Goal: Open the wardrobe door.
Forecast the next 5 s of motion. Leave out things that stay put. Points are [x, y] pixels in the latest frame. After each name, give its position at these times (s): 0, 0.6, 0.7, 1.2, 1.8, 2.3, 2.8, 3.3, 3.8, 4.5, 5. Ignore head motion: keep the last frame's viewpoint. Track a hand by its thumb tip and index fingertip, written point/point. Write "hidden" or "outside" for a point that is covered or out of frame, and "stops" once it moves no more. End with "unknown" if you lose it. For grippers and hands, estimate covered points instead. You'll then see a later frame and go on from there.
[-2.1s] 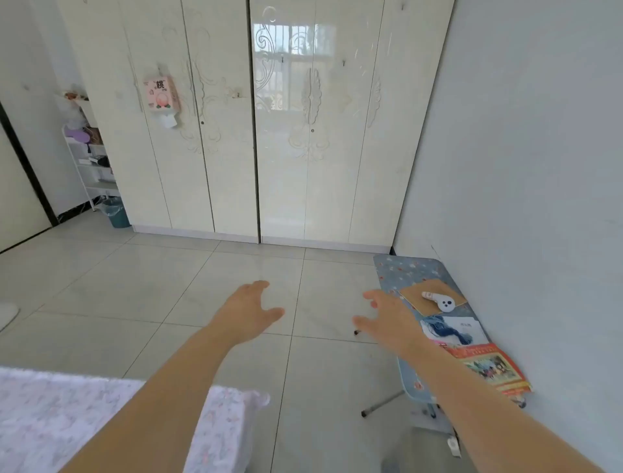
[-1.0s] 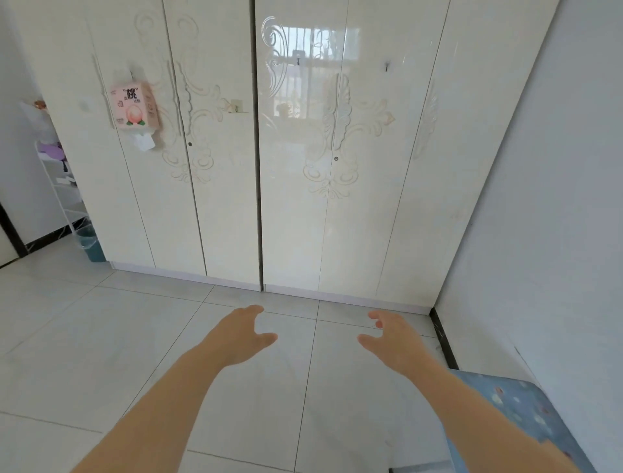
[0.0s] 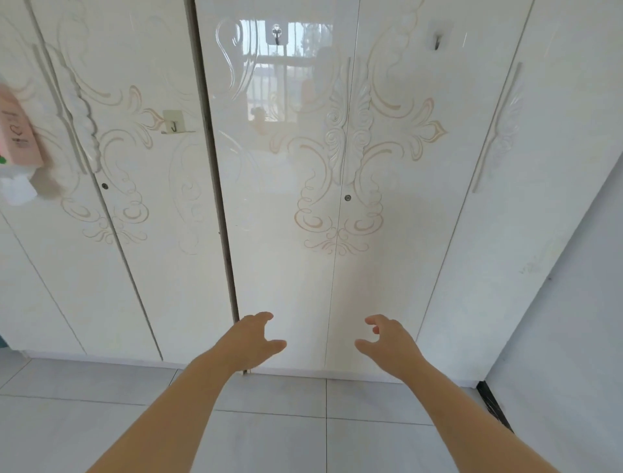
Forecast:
cream wardrobe door with keyhole: [407, 166] [407, 166] [407, 166] [407, 166] [397, 131] [395, 129] [416, 115] [469, 80] [536, 72] [575, 95] [585, 104]
left hand: [284, 338]/[271, 309] [304, 243]/[297, 230] [305, 231]/[301, 219] [335, 165]/[334, 152] [343, 137]/[350, 118] [338, 123]/[346, 113] [374, 114]/[375, 90] [460, 128]/[463, 95] [534, 154]/[523, 102] [574, 172]/[585, 122] [506, 157]/[502, 127]
right hand: [356, 338]/[365, 316] [342, 250]/[351, 240] [341, 240]/[350, 231] [354, 184]/[363, 174] [351, 118]/[362, 105] [371, 116]/[365, 114] [418, 117]/[410, 120] [481, 70]/[504, 53] [536, 89]/[547, 39] [608, 122]/outside [525, 139]/[527, 123]

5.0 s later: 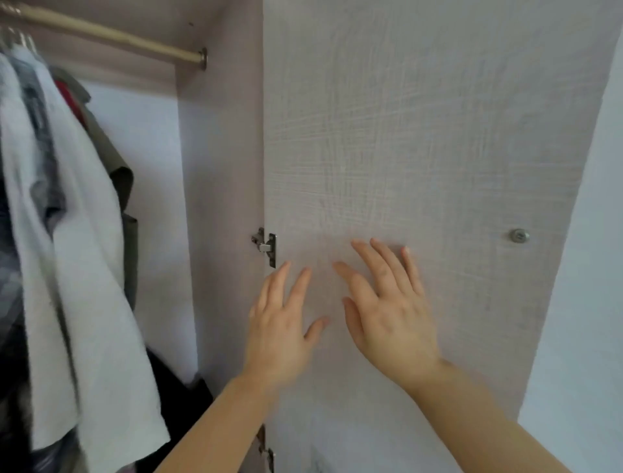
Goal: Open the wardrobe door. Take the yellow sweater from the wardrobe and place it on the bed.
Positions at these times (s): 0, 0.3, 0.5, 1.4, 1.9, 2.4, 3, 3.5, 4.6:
left hand: [328, 313]/[306, 262] [148, 341]/[120, 296] outside outside unknown
right hand: [352, 294]/[344, 264] [194, 337]/[187, 296] [66, 353]/[65, 307] outside unknown

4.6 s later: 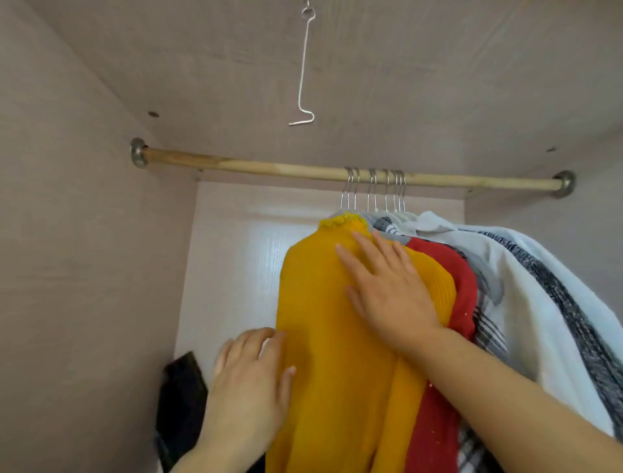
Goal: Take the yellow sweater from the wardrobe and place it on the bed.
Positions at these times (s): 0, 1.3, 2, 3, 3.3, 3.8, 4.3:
yellow sweater on hanger: [341, 356] [328, 319] outside hidden hidden hidden hidden
left hand: [299, 361]/[292, 318] [294, 227]/[285, 196] [166, 405]/[140, 342] unknown
right hand: [344, 284]/[337, 242] [353, 230]/[360, 202] [290, 392]/[293, 334] unknown

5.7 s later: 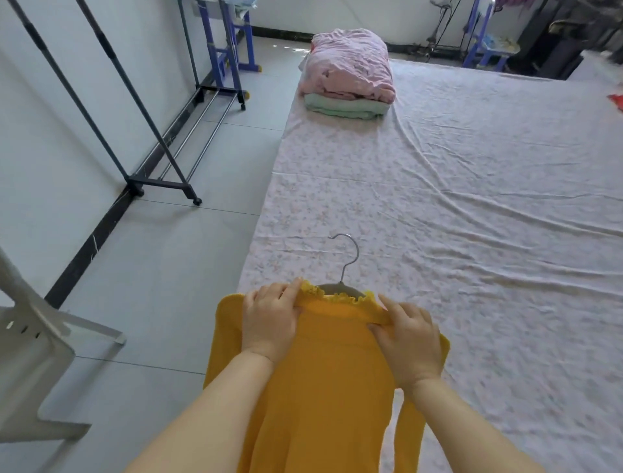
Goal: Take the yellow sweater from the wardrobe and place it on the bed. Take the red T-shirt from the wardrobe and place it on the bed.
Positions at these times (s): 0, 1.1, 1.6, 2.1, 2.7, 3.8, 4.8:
yellow sweater on hanger: [326, 390] [326, 317] stops
left hand: [300, 312]/[299, 280] [390, 362]/[398, 326] unknown
right hand: [369, 322]/[380, 294] [439, 437]/[468, 407] unknown

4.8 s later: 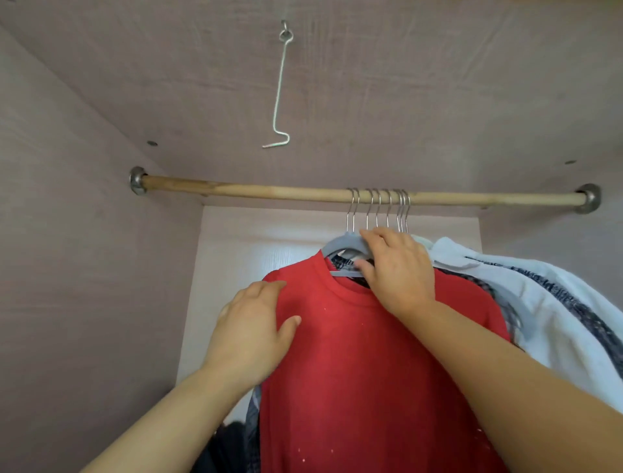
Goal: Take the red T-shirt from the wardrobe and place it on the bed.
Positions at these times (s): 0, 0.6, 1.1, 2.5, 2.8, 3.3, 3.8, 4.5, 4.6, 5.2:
red T-shirt on hanger: [365, 380] [331, 365] outside hidden hidden hidden hidden hidden hidden hidden
left hand: [299, 307]/[286, 268] [268, 253]/[257, 220] outside unknown
right hand: [359, 256]/[363, 230] [339, 228]/[339, 207] outside/[171, 435] unknown

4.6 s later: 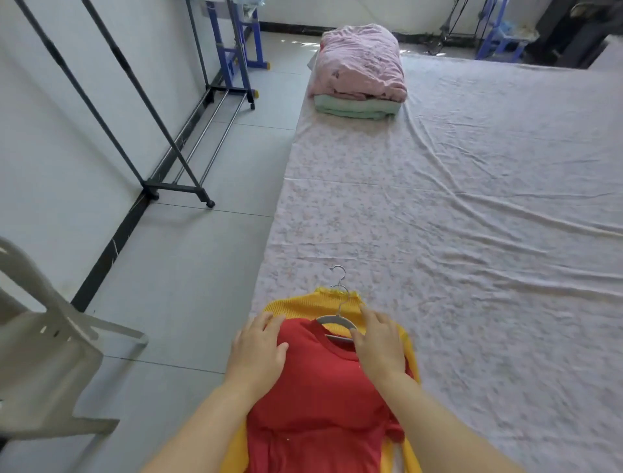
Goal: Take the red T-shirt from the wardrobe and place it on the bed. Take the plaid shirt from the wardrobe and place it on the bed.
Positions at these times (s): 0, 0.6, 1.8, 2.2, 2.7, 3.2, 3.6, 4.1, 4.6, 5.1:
red T-shirt on hanger: [321, 400] [335, 401] hidden hidden hidden hidden hidden hidden hidden hidden
left hand: [287, 334]/[284, 305] [330, 339]/[329, 304] unknown
right hand: [353, 324]/[361, 299] [387, 378]/[401, 352] unknown

